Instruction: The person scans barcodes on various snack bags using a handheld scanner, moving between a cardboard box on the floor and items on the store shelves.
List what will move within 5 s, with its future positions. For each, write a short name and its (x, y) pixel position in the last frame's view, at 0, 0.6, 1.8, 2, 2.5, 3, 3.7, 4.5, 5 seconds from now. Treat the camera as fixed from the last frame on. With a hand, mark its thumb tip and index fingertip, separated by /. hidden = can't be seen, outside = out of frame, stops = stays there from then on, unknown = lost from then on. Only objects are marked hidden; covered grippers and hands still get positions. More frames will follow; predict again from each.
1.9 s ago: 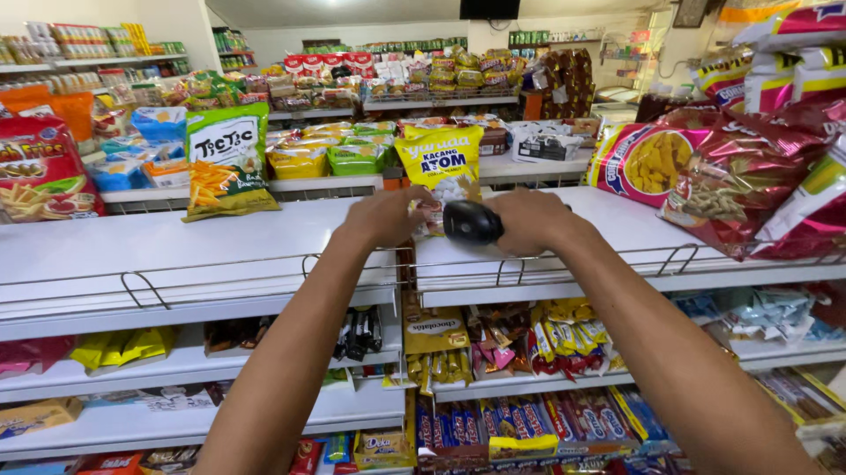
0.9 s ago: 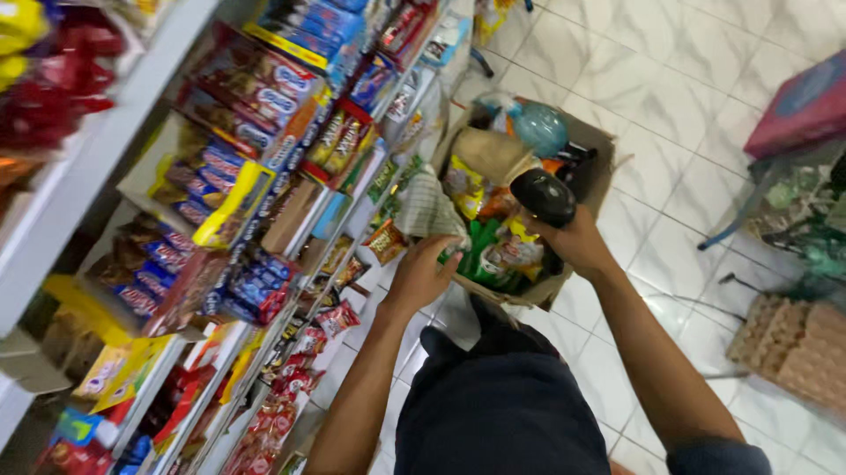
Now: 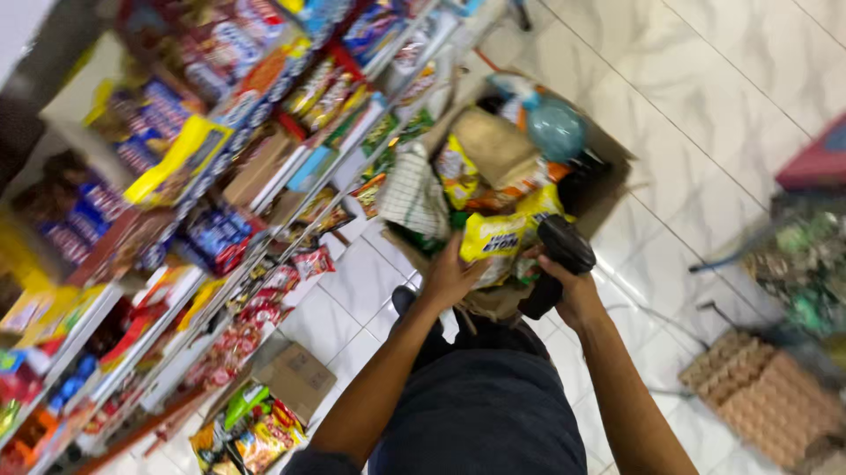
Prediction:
black handheld barcode scanner: (564, 247) (429, 188) (278, 415) (306, 324) (314, 342) (307, 394) (405, 266) (403, 232) (405, 245)
checkered cloth: (414, 195) (402, 203) (261, 339) (322, 342) (329, 375) (317, 416) (383, 280) (367, 231) (379, 254)
yellow Kacang Atom peanut bag: (505, 240) (331, 274) (177, 450) (203, 448) (225, 428) (245, 400) (312, 328) (324, 304) (285, 301)
left hand: (485, 261)/(469, 237) (342, 276)/(338, 269) (214, 434)/(192, 412) (210, 436)/(213, 409) (231, 408)/(242, 386) (244, 381)/(262, 354) (307, 339)/(325, 315) (334, 329)/(338, 300) (303, 318)/(307, 290)
right hand: (539, 262)/(537, 248) (410, 215)/(419, 204) (298, 419)/(252, 394) (302, 367)/(309, 332) (322, 381)/(309, 349) (298, 429)/(299, 400) (392, 298)/(399, 269) (412, 251)/(396, 218) (400, 267)/(408, 246)

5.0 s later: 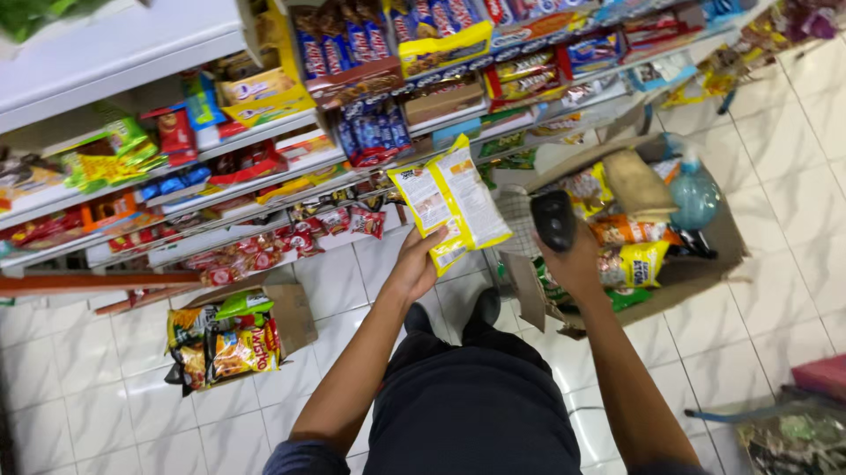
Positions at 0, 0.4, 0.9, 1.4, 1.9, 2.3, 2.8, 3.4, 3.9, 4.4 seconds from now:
black handheld barcode scanner: (553, 220) (459, 281) (454, 251) (510, 98) hidden hidden hidden hidden (665, 197) (607, 270)
checkered cloth: (516, 220) (521, 236) (521, 236) (521, 236) (521, 236) (521, 236) (521, 236) (521, 236) (521, 236) (518, 243)
yellow Kacang Atom peanut bag: (449, 203) (405, 199) (398, 207) (353, 51) hidden hidden hidden hidden hidden hidden
left hand: (443, 230)/(450, 213) (408, 227)/(407, 203) (402, 247)/(390, 210) (311, 156)/(287, 85) unknown
right hand: (537, 236)/(553, 223) (448, 305)/(454, 283) (415, 276)/(438, 240) (447, 139)/(469, 80) unknown

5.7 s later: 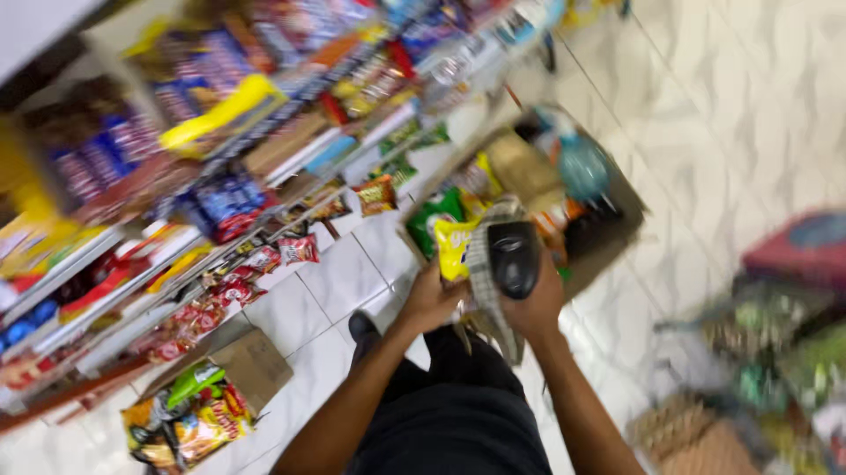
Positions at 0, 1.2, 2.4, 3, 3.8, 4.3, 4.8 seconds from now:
black handheld barcode scanner: (513, 259) (339, 316) (381, 355) (480, 249) (470, 289) (437, 274) (437, 263)
checkered cloth: (484, 270) (280, 409) (304, 446) (413, 308) (369, 357) (321, 411) (321, 411)
yellow Kacang Atom peanut bag: (456, 248) (210, 392) (319, 332) (331, 324) (393, 298) (367, 274) (322, 275)
left hand: (466, 285)/(460, 253) (235, 388)/(217, 349) (323, 326)/(342, 318) (319, 317)/(339, 306) (365, 277)/(388, 271) (364, 291)/(350, 253) (322, 294)/(336, 253)
right hand: (495, 272)/(518, 242) (326, 348)/(334, 311) (353, 369)/(365, 347) (461, 263)/(469, 253) (432, 315)/(450, 280) (391, 303)/(415, 277) (404, 288)/(414, 270)

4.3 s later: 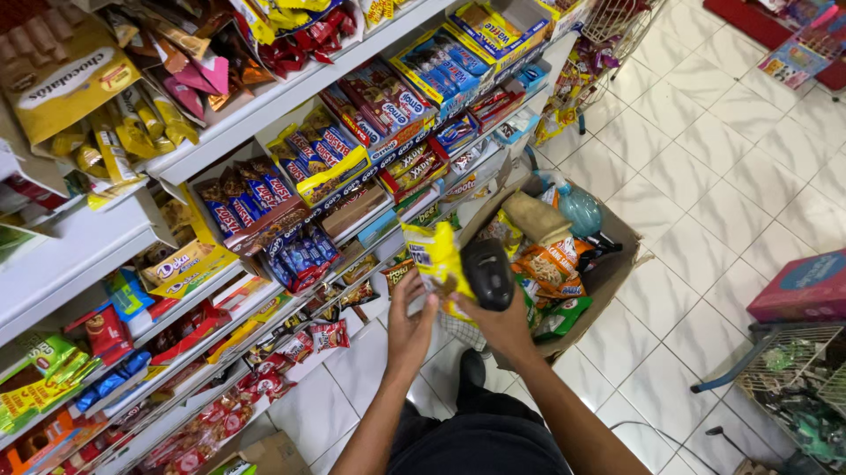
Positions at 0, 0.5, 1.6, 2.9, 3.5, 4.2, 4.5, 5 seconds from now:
black handheld barcode scanner: (488, 273) (489, 259) (541, 282) (461, 289) (403, 119) outside outside hidden
yellow Kacang Atom peanut bag: (439, 268) (407, 270) (473, 279) (385, 234) (256, 133) hidden hidden hidden
left hand: (432, 294)/(414, 270) (399, 298)/(404, 271) (465, 322)/(458, 269) (411, 284)/(379, 244) (229, 226)/(204, 173) unknown
right hand: (455, 301)/(469, 282) (465, 283)/(470, 271) (508, 302)/(517, 276) (427, 316)/(443, 280) (372, 177)/(339, 139) outside outside outside

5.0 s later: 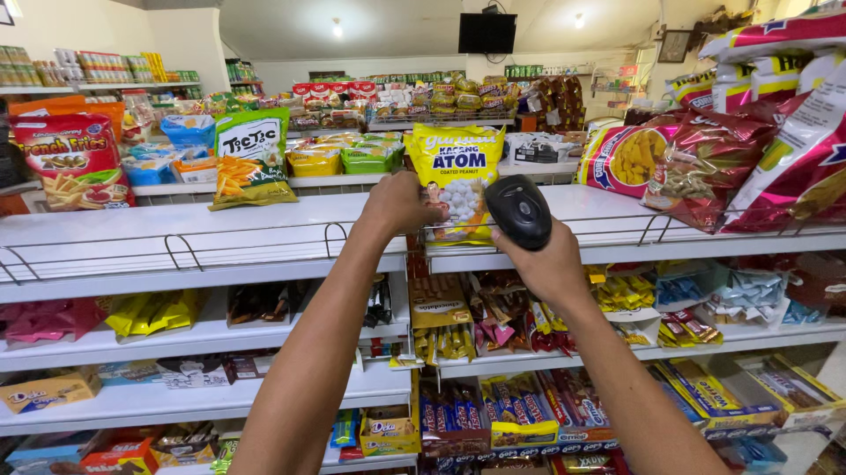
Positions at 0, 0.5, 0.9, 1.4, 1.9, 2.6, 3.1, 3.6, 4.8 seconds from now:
black handheld barcode scanner: (518, 211) (516, 210) (515, 209) (576, 254) outside outside outside outside outside
yellow Kacang Atom peanut bag: (457, 182) (454, 181) (453, 180) (475, 191) hidden hidden hidden hidden hidden
left hand: (444, 216)/(418, 201) (446, 215)/(414, 201) (448, 215)/(416, 201) (496, 244)/(486, 224) outside outside outside outside outside
right hand: (495, 233)/(506, 224) (493, 233)/(498, 222) (491, 235)/(498, 221) (540, 273)/(544, 255) outside outside outside outside outside

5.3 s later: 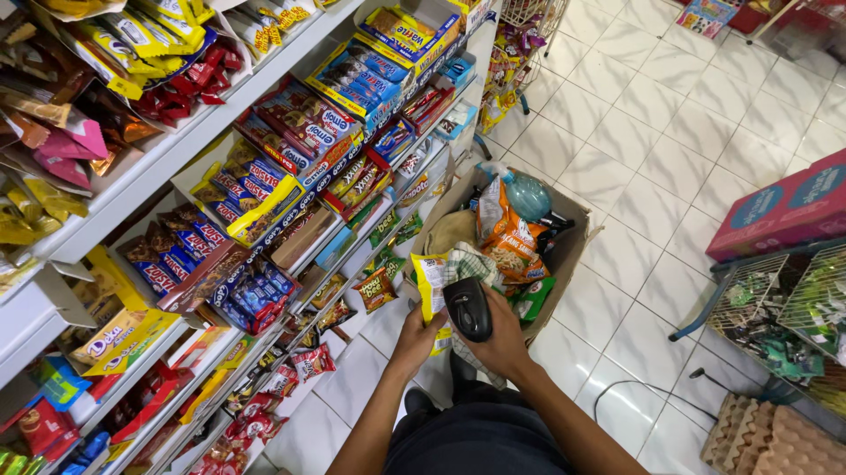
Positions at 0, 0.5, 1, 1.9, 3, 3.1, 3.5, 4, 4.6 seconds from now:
black handheld barcode scanner: (468, 309) (465, 304) (495, 269) (376, 321) (443, 261) (428, 276) (381, 308) (313, 305) (323, 406)
checkered cloth: (473, 270) (469, 267) (489, 343) (358, 342) (428, 302) (409, 335) stops
yellow Kacang Atom peanut bag: (431, 296) (428, 294) (425, 291) (288, 377) (362, 305) (356, 303) (330, 310) (326, 363) (240, 391)
left hand: (444, 312)/(448, 299) (438, 308)/(442, 297) (409, 300)/(416, 282) (308, 384)/(298, 384) (374, 319)/(351, 311) (369, 317)/(345, 306) (354, 328)/(321, 312) (342, 366)/(328, 349) (250, 395)/(261, 380)
right hand: (455, 330)/(473, 291) (460, 326)/(475, 283) (485, 298)/(475, 295) (366, 352)/(371, 321) (433, 285)/(440, 272) (419, 301)/(425, 282) (373, 327)/(368, 299) (315, 324)/(300, 298) (330, 438)/(332, 414)

